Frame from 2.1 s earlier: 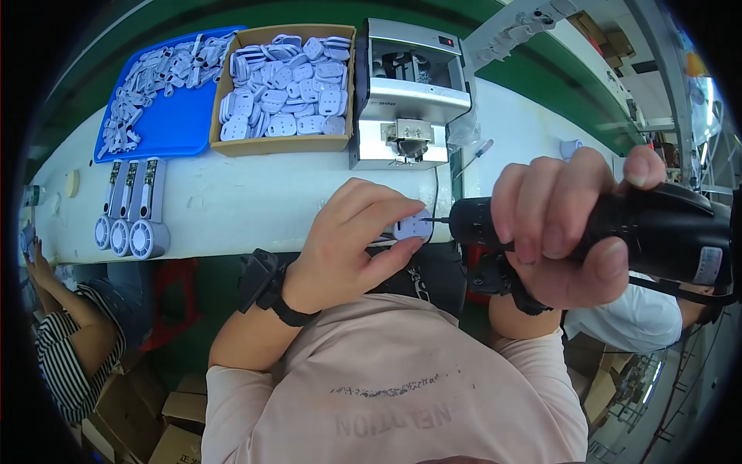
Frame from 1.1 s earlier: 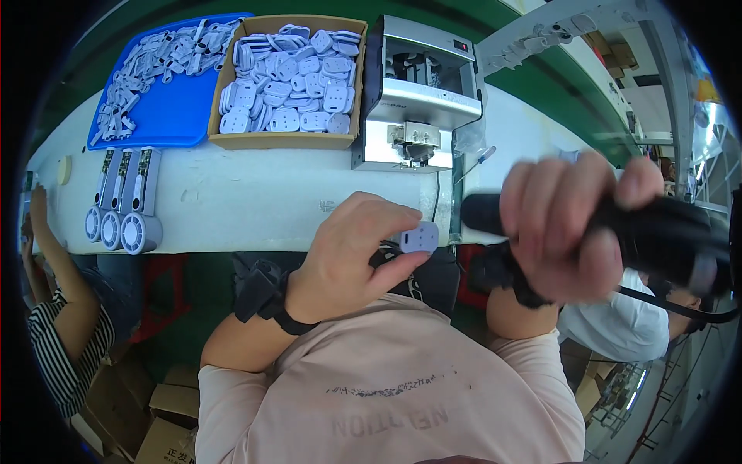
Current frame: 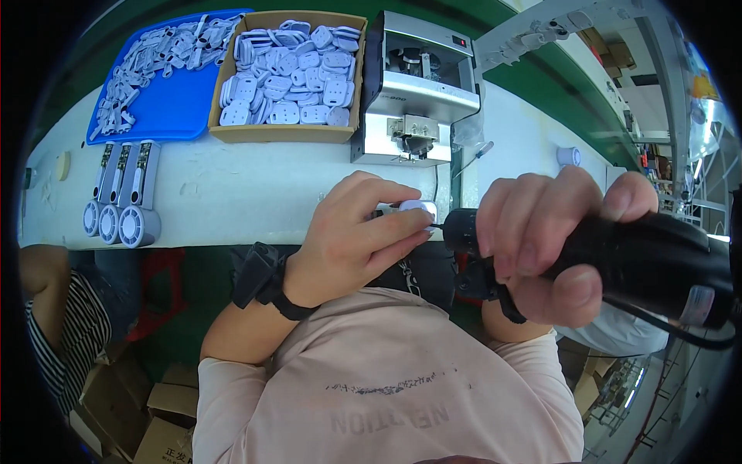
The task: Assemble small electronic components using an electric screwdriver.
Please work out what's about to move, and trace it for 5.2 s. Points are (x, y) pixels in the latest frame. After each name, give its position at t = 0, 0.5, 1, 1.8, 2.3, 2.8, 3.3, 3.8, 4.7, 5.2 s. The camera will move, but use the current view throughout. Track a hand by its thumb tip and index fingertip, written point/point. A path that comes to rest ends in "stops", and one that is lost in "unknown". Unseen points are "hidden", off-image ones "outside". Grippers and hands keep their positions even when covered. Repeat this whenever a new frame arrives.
black electric screwdriver: (597, 255) (599, 227) (521, 112) (510, 104) (621, 234) (611, 219) (607, 204) (498, 169) (502, 175) (502, 175)
lavender handheld fan: (403, 213) (411, 215) (402, 225) (399, 222) (405, 221) (408, 220) (414, 218) (381, 208) (374, 207) (374, 207)
lavender plastic end cap: hidden hidden hidden hidden hidden hidden hidden hidden (246, 92) (280, 93)
left hand: (420, 237)/(428, 217) (426, 240)/(432, 219) (415, 245)/(407, 219) (410, 242)/(407, 210) (413, 235)/(423, 201) (420, 235)/(425, 199) (412, 236)/(434, 197) (367, 225)/(401, 185) (244, 95)/(250, 74) (276, 106)/(290, 86)
right hand: (595, 288)/(623, 168) (565, 298)/(609, 194) (455, 108)/(480, 76) (436, 106)/(467, 73) (632, 280)/(658, 184) (568, 242)/(597, 156) (620, 197)/(615, 163) (504, 156)/(518, 152) (507, 185)/(518, 163) unknown

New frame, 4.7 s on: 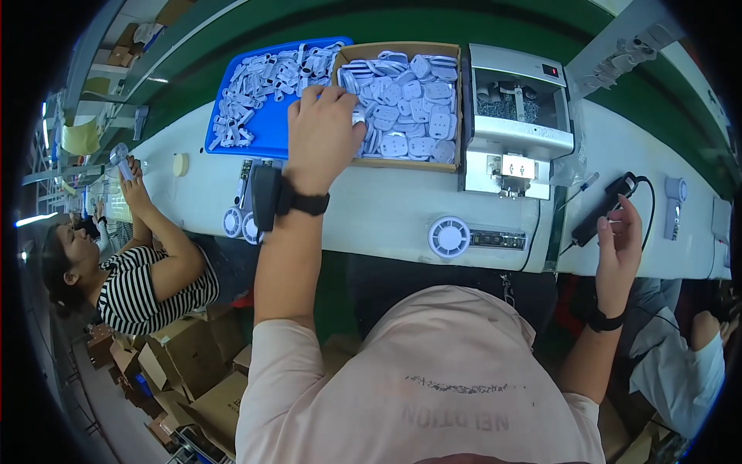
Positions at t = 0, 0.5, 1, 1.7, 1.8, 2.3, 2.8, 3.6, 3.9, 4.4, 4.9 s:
lavender plastic end cap: (358, 118) (385, 130) (437, 193) (462, 242) (461, 240) (388, 142) hidden hidden hidden hidden hidden
narrow lavender cover with button hole: hidden hidden hidden hidden hidden hidden hidden hidden (426, 236) (485, 241) (481, 237)
left hand: (357, 121)/(360, 102) (383, 141)/(393, 124) (419, 206)/(441, 194) (445, 248)/(467, 241) (444, 249)/(466, 240) (389, 153)/(395, 132) (303, 89)/(291, 82) (279, 109)/(272, 97) (420, 250)/(409, 232) (455, 267)/(462, 248) (467, 247)/(476, 228)

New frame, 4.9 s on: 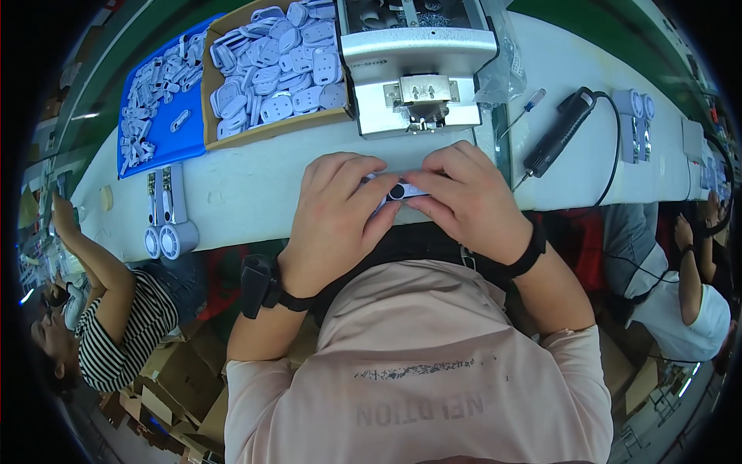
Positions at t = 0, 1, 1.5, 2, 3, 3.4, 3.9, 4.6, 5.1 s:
lavender handheld fan: (392, 189) (399, 192) (395, 190) (394, 192) (389, 184) (381, 190) (385, 191) (381, 200) (396, 204)
left hand: (392, 207)/(395, 182) (393, 206)/(397, 184) (390, 205)/(393, 184) (389, 206)/(393, 185) (381, 198)/(387, 180) (382, 199)/(386, 180) (383, 202)/(385, 186) (389, 217)/(390, 170) (390, 228)/(401, 181)
right hand: (422, 202)/(417, 180) (434, 205)/(427, 185) (431, 205)/(425, 185) (433, 204)/(429, 186) (420, 191)/(425, 181) (419, 194)/(426, 185) (419, 195)/(423, 178) (425, 215)/(427, 191) (420, 223)/(417, 185)

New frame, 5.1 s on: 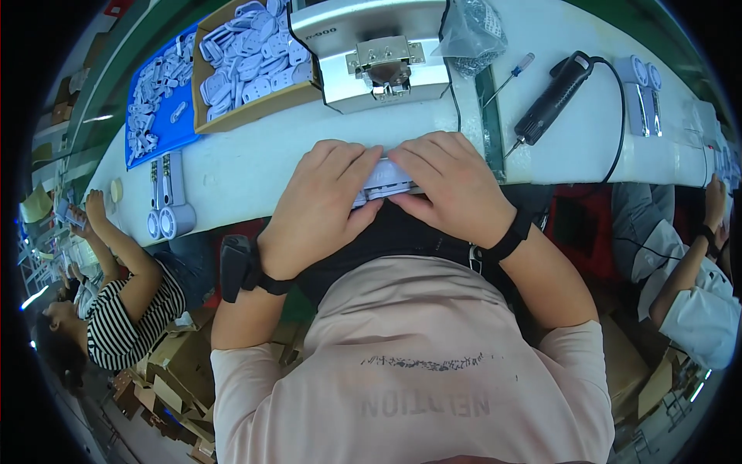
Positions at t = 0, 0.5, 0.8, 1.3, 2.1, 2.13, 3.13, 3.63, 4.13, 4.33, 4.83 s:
lavender handheld fan: (383, 180) (388, 183) (378, 178) (384, 178) (376, 150) (375, 149) (166, 202) (173, 197) stops
lavender handheld fan: (636, 94) (636, 94) (636, 94) (636, 94) (636, 94) (636, 94) (636, 94) (636, 94) (645, 99) (659, 116) (479, 183)
left hand: (373, 202)/(381, 153) (375, 204)/(383, 157) (375, 200)/(384, 156) (375, 198)/(382, 157) (378, 175)/(384, 131) (377, 168)/(384, 122) (171, 227)/(148, 216) (150, 189)/(150, 181) (201, 109)/(186, 89) (209, 73)/(198, 55) (215, 60)/(216, 43)
right hand: (406, 197)/(398, 157) (404, 199)/(399, 158) (401, 195)/(394, 158) (406, 196)/(394, 158) (403, 171)/(394, 131) (402, 164)/(394, 125) (426, 129)/(418, 116) (538, 121)/(546, 102) (651, 122)/(659, 119) (673, 116)/(683, 111) (505, 191)/(531, 123)

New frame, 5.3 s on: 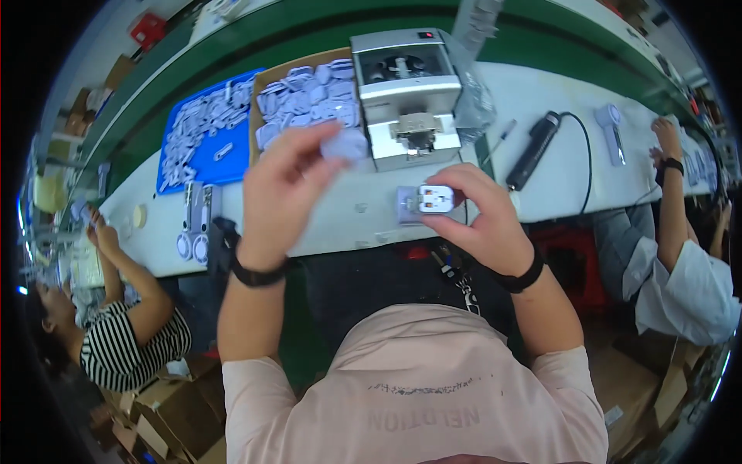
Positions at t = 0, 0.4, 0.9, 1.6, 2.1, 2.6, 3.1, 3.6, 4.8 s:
black electric screwdriver: (532, 151) (532, 151) (532, 151) (532, 151) (537, 154) (541, 142) (480, 77) (414, 102) (396, 81)
lavender handheld fan: (424, 202) (431, 207) (429, 207) (432, 205) (426, 210) (398, 213) (399, 213) (406, 215) (413, 216)
lavender plastic end cap: (345, 146) (432, 204) (429, 203) (429, 202) (434, 207) (403, 209) (410, 205) (415, 205) (417, 208)
left hand: (342, 167)/(340, 129) (423, 221)/(433, 185) (415, 229)/(432, 196) (419, 217)/(429, 191) (427, 230)/(430, 200) (408, 229)/(406, 203) (418, 223)/(410, 185) (423, 221)/(417, 185) (427, 230)/(415, 193)
right hand: (434, 221)/(433, 184) (437, 224)/(433, 188) (435, 226)/(432, 186) (423, 226)/(424, 187) (537, 145)/(545, 156) (507, 146)/(526, 117) (421, 100)/(440, 61) (548, 110)/outside (499, 84)/(512, 25)

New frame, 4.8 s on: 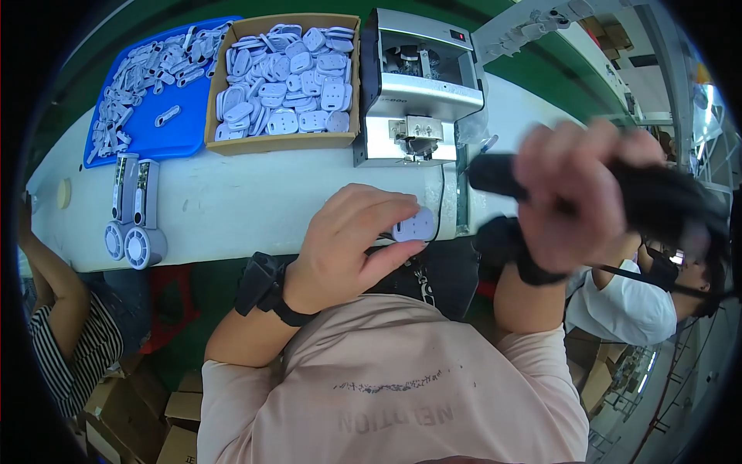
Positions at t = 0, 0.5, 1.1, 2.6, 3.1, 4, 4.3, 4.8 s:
black electric screwdriver: (603, 195) (518, 143) (598, 273) (514, 181) stops
lavender handheld fan: (399, 229) (400, 226) (407, 221) (365, 210) stops
lavender plastic end cap: (413, 225) (415, 222) (419, 220) (422, 213) (422, 213) hidden hidden hidden
narrow lavender cover with button hole: hidden hidden hidden hidden (374, 268) (378, 209) (380, 210) (374, 210)
left hand: (417, 247)/(418, 210) (416, 240)/(419, 204) (419, 237)/(428, 214) (163, 113)/(165, 95) (367, 268)/(382, 250) (361, 224)/(371, 200) stops
right hand: (595, 172)/(631, 131) (480, 142)/(508, 99) (593, 269)/(648, 163) (522, 170)/(541, 158) (409, 267)/(410, 253) (391, 217)/(383, 201) (393, 222)/(389, 202) (386, 223)/(384, 206)

